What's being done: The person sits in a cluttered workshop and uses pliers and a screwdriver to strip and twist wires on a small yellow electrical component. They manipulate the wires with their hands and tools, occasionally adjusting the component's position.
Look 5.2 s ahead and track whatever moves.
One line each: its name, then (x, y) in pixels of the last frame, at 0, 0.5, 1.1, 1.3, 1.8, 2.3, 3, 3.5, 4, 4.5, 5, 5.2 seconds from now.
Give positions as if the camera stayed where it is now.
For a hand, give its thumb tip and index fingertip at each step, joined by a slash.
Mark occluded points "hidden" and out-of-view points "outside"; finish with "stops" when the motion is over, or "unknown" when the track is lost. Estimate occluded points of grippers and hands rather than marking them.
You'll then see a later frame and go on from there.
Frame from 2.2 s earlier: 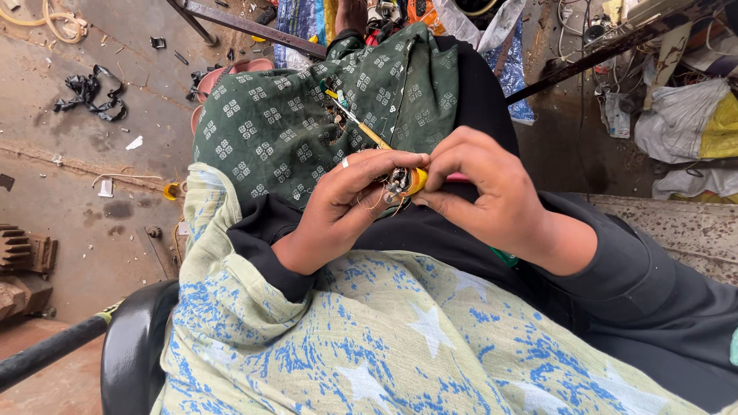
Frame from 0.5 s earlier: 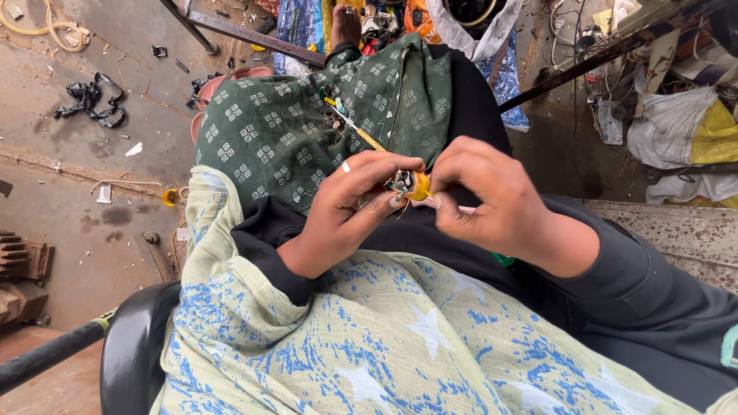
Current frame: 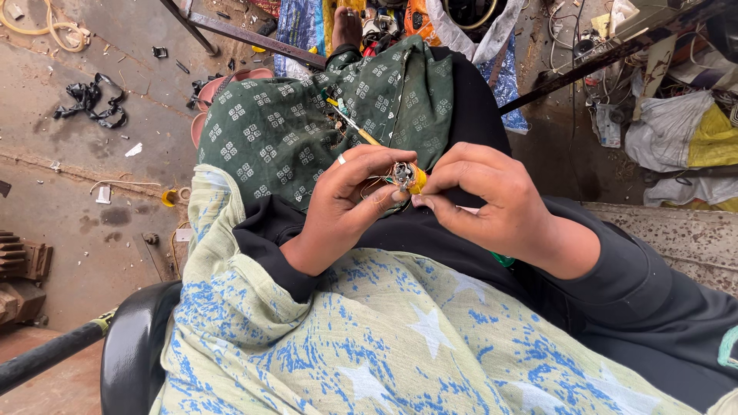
small yellow transformer coil with copper wires: (408, 178) (400, 175) (409, 191) (411, 189) (415, 188) (415, 192) (400, 176) (411, 176) (397, 155) (395, 154) (392, 152) (387, 148)
strip of yellow insulating tape: hidden hidden hidden hidden hidden hidden hidden hidden (416, 171) (428, 165) (427, 164) (420, 156)
left hand: (399, 194)/(407, 159) (393, 190)/(395, 158) (412, 207)/(401, 179) (410, 206)/(405, 177) (402, 197)/(421, 162) (411, 204)/(417, 169) (408, 184)/(403, 166) (410, 190)/(421, 156) (398, 171)/(398, 140) (381, 156)/(397, 135) (377, 155)/(393, 132) (379, 164)/(385, 129)
right hand: (424, 200)/(425, 189) (441, 185)/(440, 167) (429, 186)/(432, 175) (429, 184)/(432, 173) (449, 176)/(446, 171) (464, 146)/(457, 141) (477, 160)/(474, 155) (435, 180)/(429, 142) (432, 182)/(437, 173) (443, 176)/(443, 168) (443, 177)/(438, 168) (450, 169)/(431, 143)

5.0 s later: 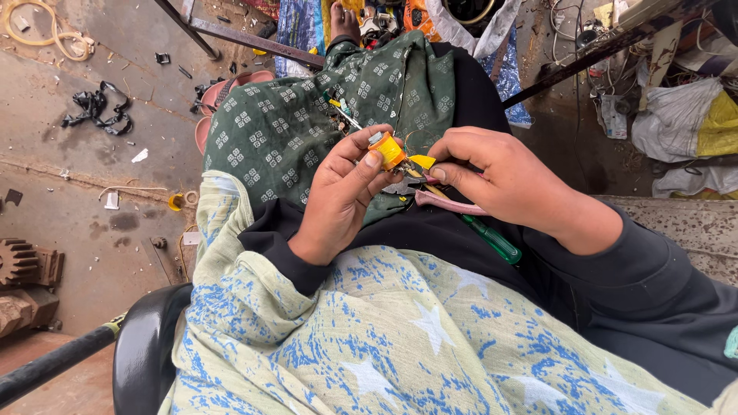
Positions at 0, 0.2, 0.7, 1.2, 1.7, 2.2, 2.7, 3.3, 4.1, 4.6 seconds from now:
small yellow transformer coil with copper wires: (387, 150) (381, 147) (373, 152) (398, 171) (415, 164) (420, 169) (365, 173) (368, 196) (375, 212) (376, 221)
strip of yellow insulating tape: (422, 161) (415, 154) (404, 139) (427, 142) (451, 132) (462, 134) (691, 109) (424, 191) (427, 197) hidden
left hand: (372, 154)/(388, 130) (374, 163)/(379, 127) (379, 176)/(357, 149) (408, 191)/(403, 167) (410, 187)/(408, 159) (419, 191)/(413, 157) (358, 185)/(356, 158) (392, 185)/(408, 173) (378, 159)/(397, 167) (384, 173)/(401, 184)
right hand: (439, 174)/(434, 165) (445, 166)/(425, 140) (423, 193)/(441, 172) (423, 158)/(419, 161) (448, 143)/(448, 152) (455, 144)/(455, 150) (706, 114)/(653, 134) (422, 208)/(412, 200) (435, 203)/(415, 203) (419, 203)/(418, 212)

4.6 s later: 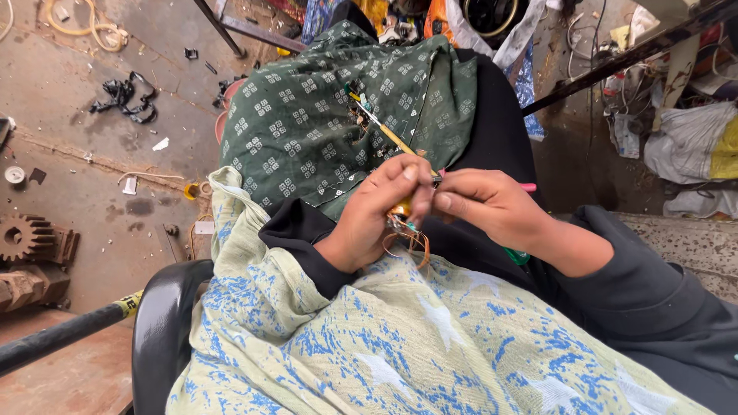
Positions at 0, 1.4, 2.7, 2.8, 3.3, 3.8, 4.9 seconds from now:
small yellow transformer coil with copper wires: (400, 213) (373, 198) (397, 208) (398, 209) (402, 213) (401, 207) (391, 191)
strip of yellow insulating tape: hidden (446, 177) (450, 191) (450, 192) (447, 195) (455, 181) (393, 141)
left hand: (411, 167)/(427, 179) (373, 160)/(386, 168) (432, 206)/(431, 194) (434, 205)/(432, 196) (439, 214)/(434, 208) (432, 200)/(436, 194) (420, 178)/(422, 174)
right hand: (441, 200)/(439, 209) (447, 188)/(437, 176) (452, 200)/(449, 181) (450, 199)/(451, 186) (463, 190)/(462, 185) (469, 195)/(457, 184) (456, 172)/(446, 153)

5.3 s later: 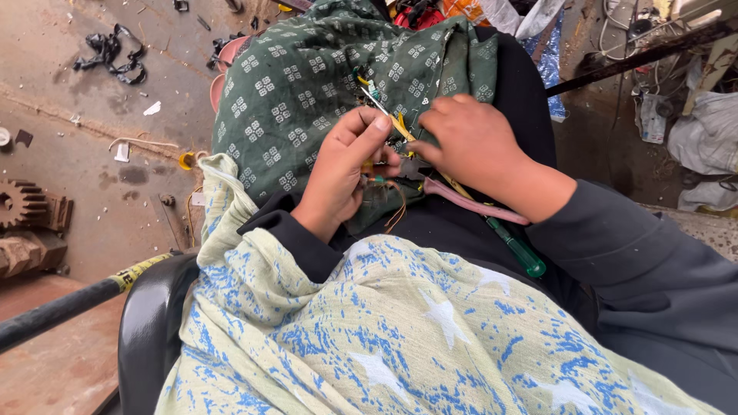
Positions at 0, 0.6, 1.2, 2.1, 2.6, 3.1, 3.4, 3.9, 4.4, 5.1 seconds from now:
strip of yellow insulating tape: (400, 124) (400, 124) (425, 99) (452, 229) hidden hidden hidden hidden hidden (422, 227)
left hand: (381, 120)/(386, 127) (394, 135)/(365, 114) (414, 153)/(416, 143) (437, 234)/(431, 203) (427, 349)/(443, 355) (406, 333)/(424, 337) (440, 369)/(461, 363) (464, 238)/(473, 228) (352, 148)/(360, 149) (433, 174)/(428, 151)
right hand: (416, 150)/(432, 131) (418, 156)/(421, 136) (437, 114)/(431, 98) (479, 228)/(478, 218) outside unknown

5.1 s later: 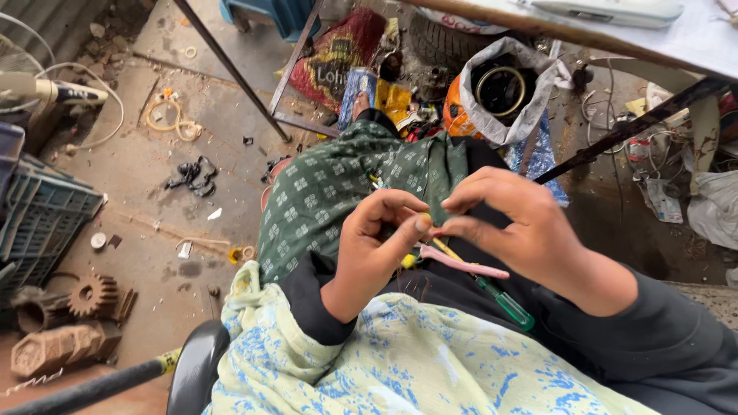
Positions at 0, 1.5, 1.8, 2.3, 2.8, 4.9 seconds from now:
strip of yellow insulating tape: (408, 261) (436, 251) (430, 263) hidden hidden hidden
left hand: (421, 226)/(417, 210) (425, 255)/(393, 267) (423, 258)/(398, 271) (423, 276)/(376, 276) (412, 258)/(384, 284) (458, 309)/(463, 292)
right hand: (451, 230)/(452, 205) (426, 274)/(427, 257) (430, 289)/(433, 268) (423, 287)/(421, 286) (416, 282)/(402, 286) outside

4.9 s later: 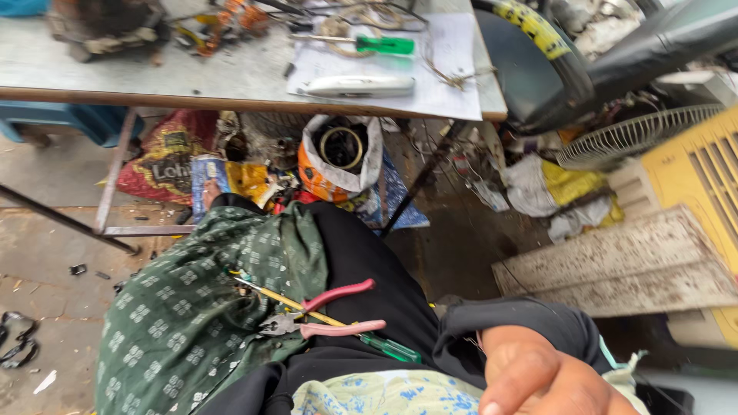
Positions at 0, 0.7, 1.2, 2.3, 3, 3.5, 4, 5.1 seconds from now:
small yellow transformer coil with copper wires: hidden hidden hidden (263, 268) (291, 290) (296, 305) (284, 282) (288, 297)
left hand: (340, 353)/(337, 335) (308, 315)/(303, 293) (297, 324)/(291, 302) (265, 269)/(259, 240) (299, 296)/(294, 275) (304, 311)/(301, 283) (266, 276)/(290, 259) (302, 298)/(305, 278)
right hand: outside outside (378, 412)/(396, 386) (335, 151)/(326, 109) (312, 317)/(297, 278) (324, 292)/(321, 281) (337, 266)/(332, 267) (307, 303)/(305, 288)

